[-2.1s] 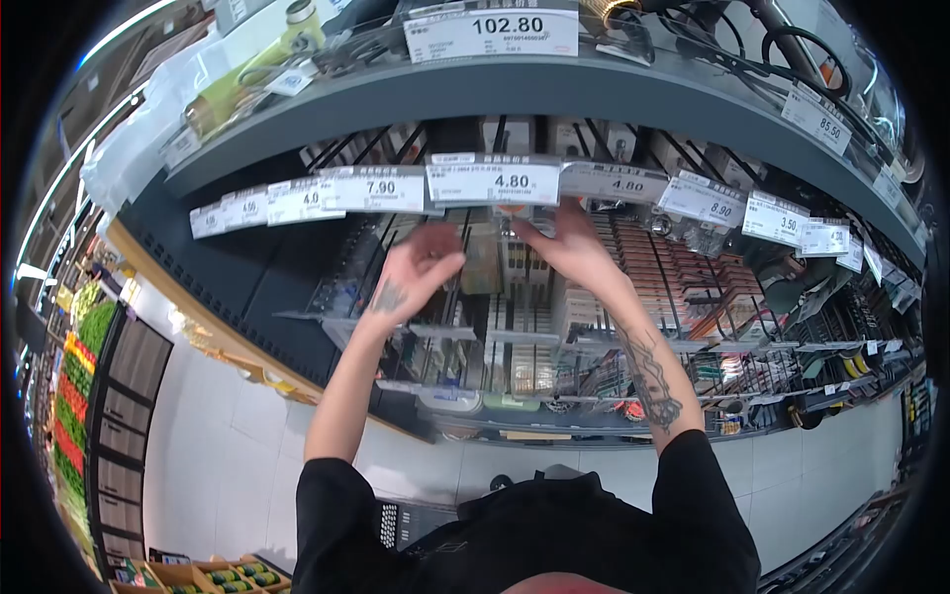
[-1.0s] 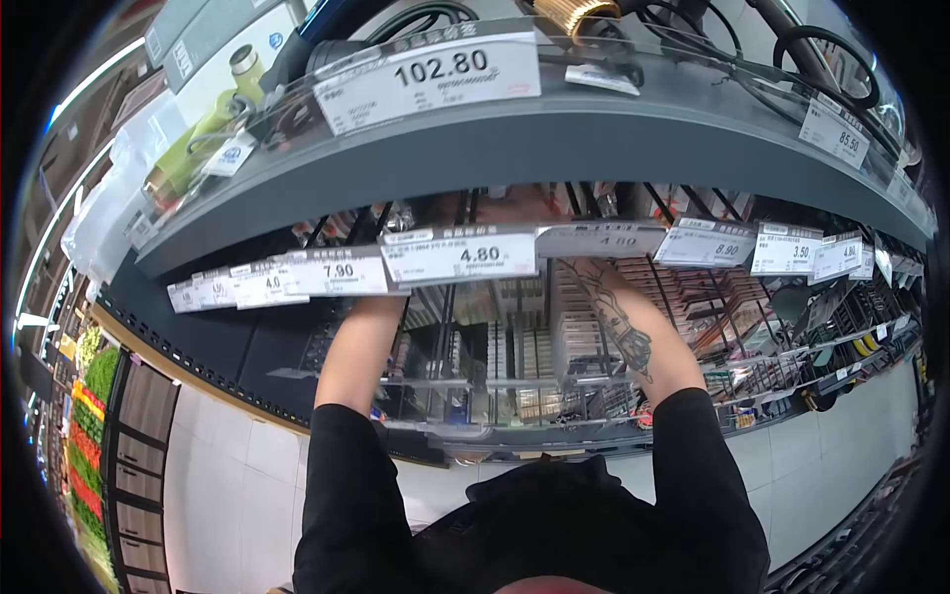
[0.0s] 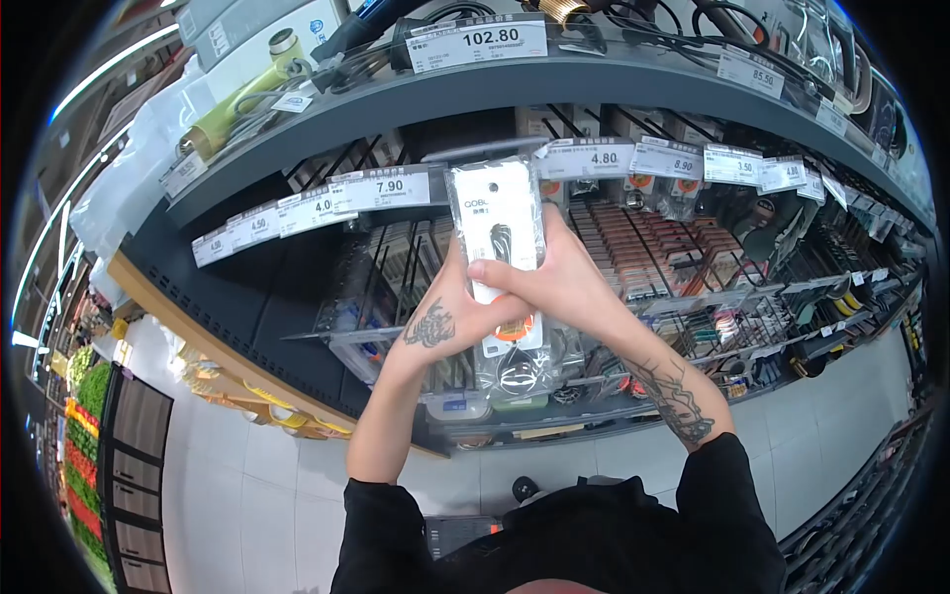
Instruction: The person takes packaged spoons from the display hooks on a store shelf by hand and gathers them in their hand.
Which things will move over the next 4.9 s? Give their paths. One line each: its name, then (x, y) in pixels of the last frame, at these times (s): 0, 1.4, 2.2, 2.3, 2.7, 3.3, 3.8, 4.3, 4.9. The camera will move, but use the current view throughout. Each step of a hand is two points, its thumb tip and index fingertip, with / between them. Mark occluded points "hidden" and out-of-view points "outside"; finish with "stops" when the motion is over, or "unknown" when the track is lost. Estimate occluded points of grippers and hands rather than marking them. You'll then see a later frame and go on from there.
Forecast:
stack of packaged spoons: (505, 275) (640, 586) outside outside outside outside outside (652, 540) (647, 509)
left hand: (527, 306)/(498, 234) (622, 578)/(632, 556) outside outside outside outside outside/(629, 581) (648, 545)/(638, 516) (646, 510)/(649, 497)
right hand: (482, 269)/(518, 225) (641, 582)/(647, 553) outside outside outside outside (591, 591)/(595, 579) (662, 544)/(670, 516) (691, 465)/(688, 459)

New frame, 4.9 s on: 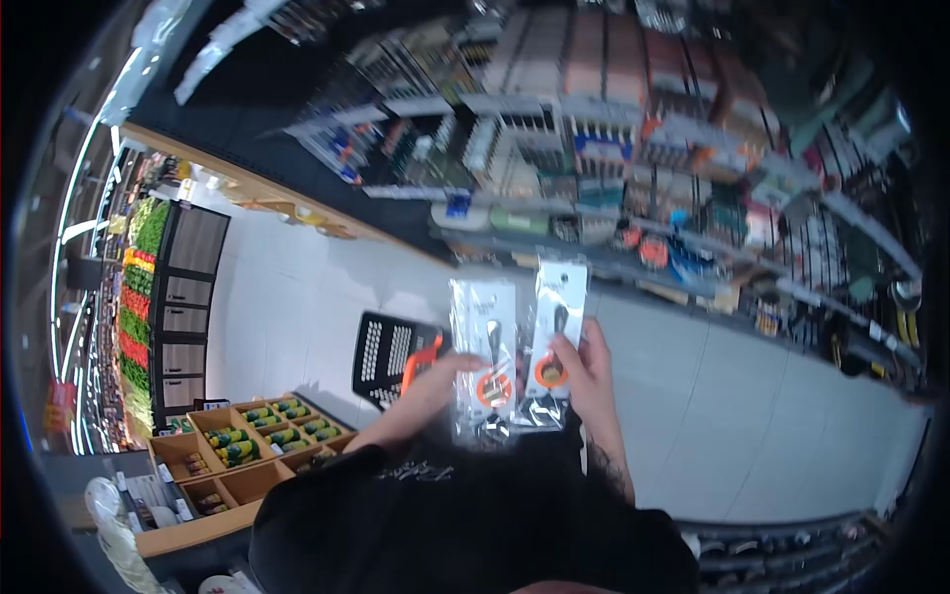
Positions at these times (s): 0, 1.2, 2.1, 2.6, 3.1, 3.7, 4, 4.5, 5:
stack of packaged spoons: (484, 364) (394, 263) (362, 269) (342, 279) (341, 261) (330, 276) (333, 280) (338, 280) (353, 279)
packaged spoon: (554, 345) (319, 46) (302, 70) (359, 245) (371, 238) (319, 87) (309, 52) (326, 53) (322, 50)
left hand: (478, 363)/(509, 354) (378, 259)/(418, 245) (348, 267)/(382, 243) (329, 280)/(360, 254) (327, 263)/(360, 238) (318, 279)/(346, 252) (319, 282)/(348, 255) (325, 281)/(353, 254) (339, 279)/(370, 252)
right hand: (555, 339)/(560, 329) (315, 34)/(331, 20) (287, 52)/(290, 31) (380, 250)/(393, 213) (394, 258)/(399, 257) (327, 98)/(340, 86) (307, 46)/(317, 45) (323, 49)/(330, 46) (309, 45)/(315, 44)

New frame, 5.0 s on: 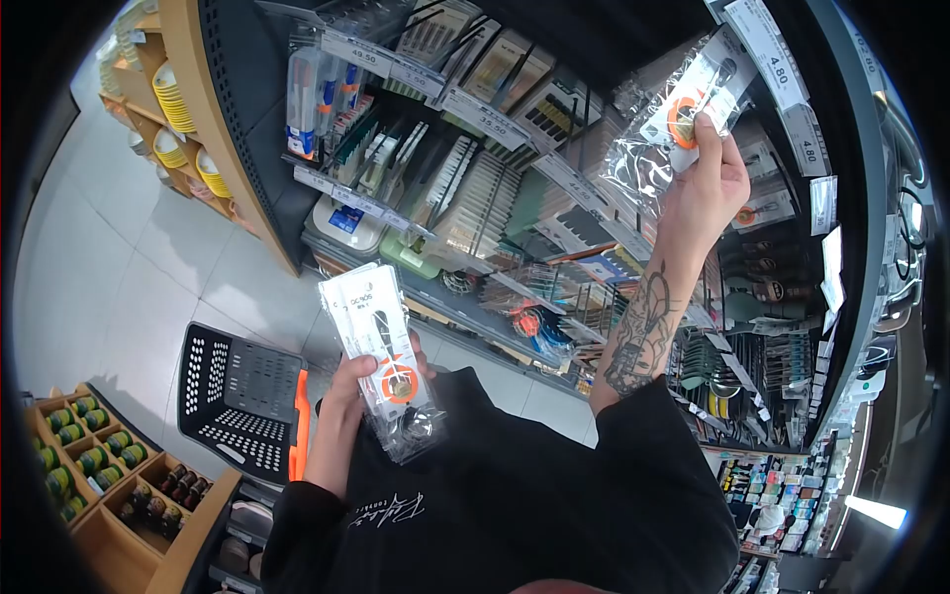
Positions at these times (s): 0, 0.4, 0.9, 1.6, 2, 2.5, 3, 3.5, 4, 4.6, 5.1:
stack of packaged spoons: (384, 362) (394, 363) (379, 366) (373, 352) (366, 335) (345, 338) (356, 364) (361, 370) (381, 354) (372, 358) (380, 355)
packaged spoon: (686, 119) (680, 119) (673, 94) (638, 51) (632, 30) stops
packaged spoon: hidden hidden hidden hidden hidden (416, 336) (551, 211) (653, 140) (678, 112) (681, 122) (682, 123)
left hand: (371, 362)/(407, 322) (383, 364)/(420, 326) (367, 368)/(404, 330) (362, 346)/(400, 316) (365, 341)/(389, 290) (368, 343)/(361, 300) (351, 365)/(366, 320) (354, 372)/(370, 323) (379, 352)/(395, 318) (370, 356)/(387, 318) (381, 356)/(395, 306)
right hand: (709, 118)/(695, 109) (704, 116)/(694, 107) (694, 92)/(682, 88) (646, 40)/(652, 49) (455, 278)/(456, 253) (431, 330)/(422, 322) (568, 218)/(570, 206) (679, 135)/(673, 125) (717, 99)/(709, 96) (722, 102)/(718, 103) (725, 97)/(719, 96)

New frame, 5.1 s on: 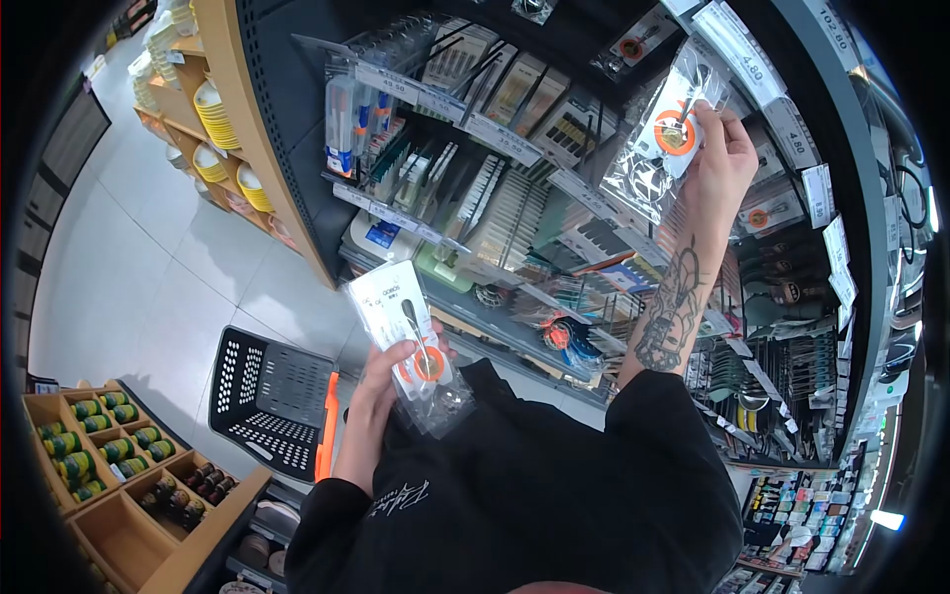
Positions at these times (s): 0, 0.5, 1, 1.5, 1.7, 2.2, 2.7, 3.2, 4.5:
stack of packaged spoons: (411, 347) (420, 324) (429, 306) (425, 300) (420, 306) (414, 319) (401, 335) (442, 354) (421, 439)
packaged spoon: (671, 131) (583, 210) (498, 283) (495, 272) (493, 273) (488, 268) (535, 250) (664, 134) (633, 55)
left hand: (412, 346)/(426, 306) (433, 331)/(447, 267) (441, 326)/(473, 257) (428, 322)/(466, 251) (426, 324)/(460, 249) (426, 343)/(451, 263) (408, 354)/(427, 246) (445, 373)/(473, 292) (424, 439)/(435, 412)
right hand: (707, 102)/(703, 101) (596, 201)/(594, 197) (505, 278)/(497, 270) (509, 260)/(490, 253) (509, 257)/(486, 255) (502, 254)/(501, 222) (555, 233)/(551, 215) (689, 118)/(688, 104) (493, 341)/(480, 325)

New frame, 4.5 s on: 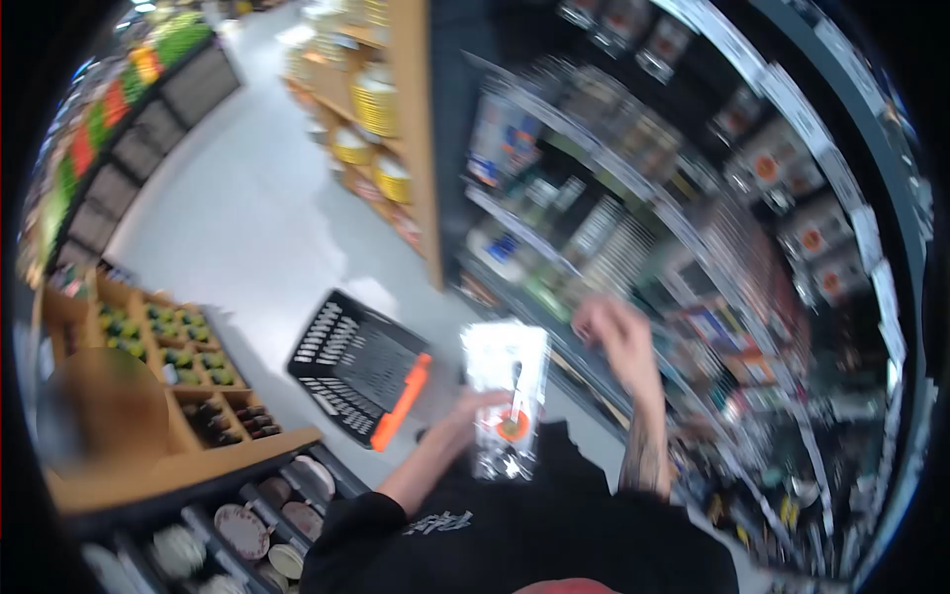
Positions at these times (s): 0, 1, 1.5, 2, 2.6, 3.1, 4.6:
stack of packaged spoons: (505, 401) (435, 423) (426, 357) (533, 308) (557, 326) (527, 338) (531, 298)
packaged spoon: hidden (518, 380) (503, 310) (661, 273) (747, 181) (744, 170) hidden
left hand: (509, 398)/(523, 384) (453, 417)/(460, 377) (439, 368)/(465, 311) (544, 313)/(567, 287) (571, 326)/(586, 315) (540, 342)/(556, 324) (560, 315)/(562, 292)
right hand: (593, 316)/(585, 306) (530, 364)/(525, 360) (525, 293)/(526, 290) (681, 263)/(683, 262) (767, 164)/(766, 165) (766, 147)/(767, 150) (591, 298)/(590, 299)

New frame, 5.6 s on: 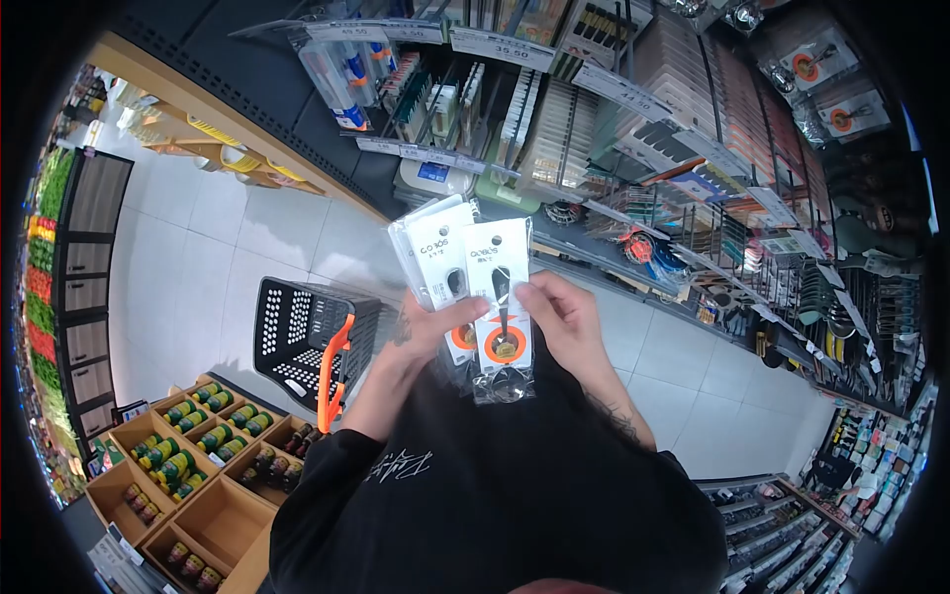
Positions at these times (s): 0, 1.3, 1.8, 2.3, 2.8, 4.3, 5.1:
stack of packaged spoons: (441, 285) (442, 304) (440, 315) (388, 283) (408, 278) (368, 347) (388, 340)
packaged spoon: (502, 309) outside outside hidden hidden outside outside
packaged spoon: hidden hidden hidden (432, 293) (479, 299) outside outside
left hand: (482, 306)/(478, 262) (464, 304)/(470, 261) (443, 305)/(470, 276) (421, 286)/(447, 242) (440, 272)/(437, 246) (385, 342)/(390, 304) (387, 322)/(403, 294)
right hand: (521, 290)/(513, 295) outside outside (444, 243)/(450, 235) (492, 254)/(495, 255) unknown

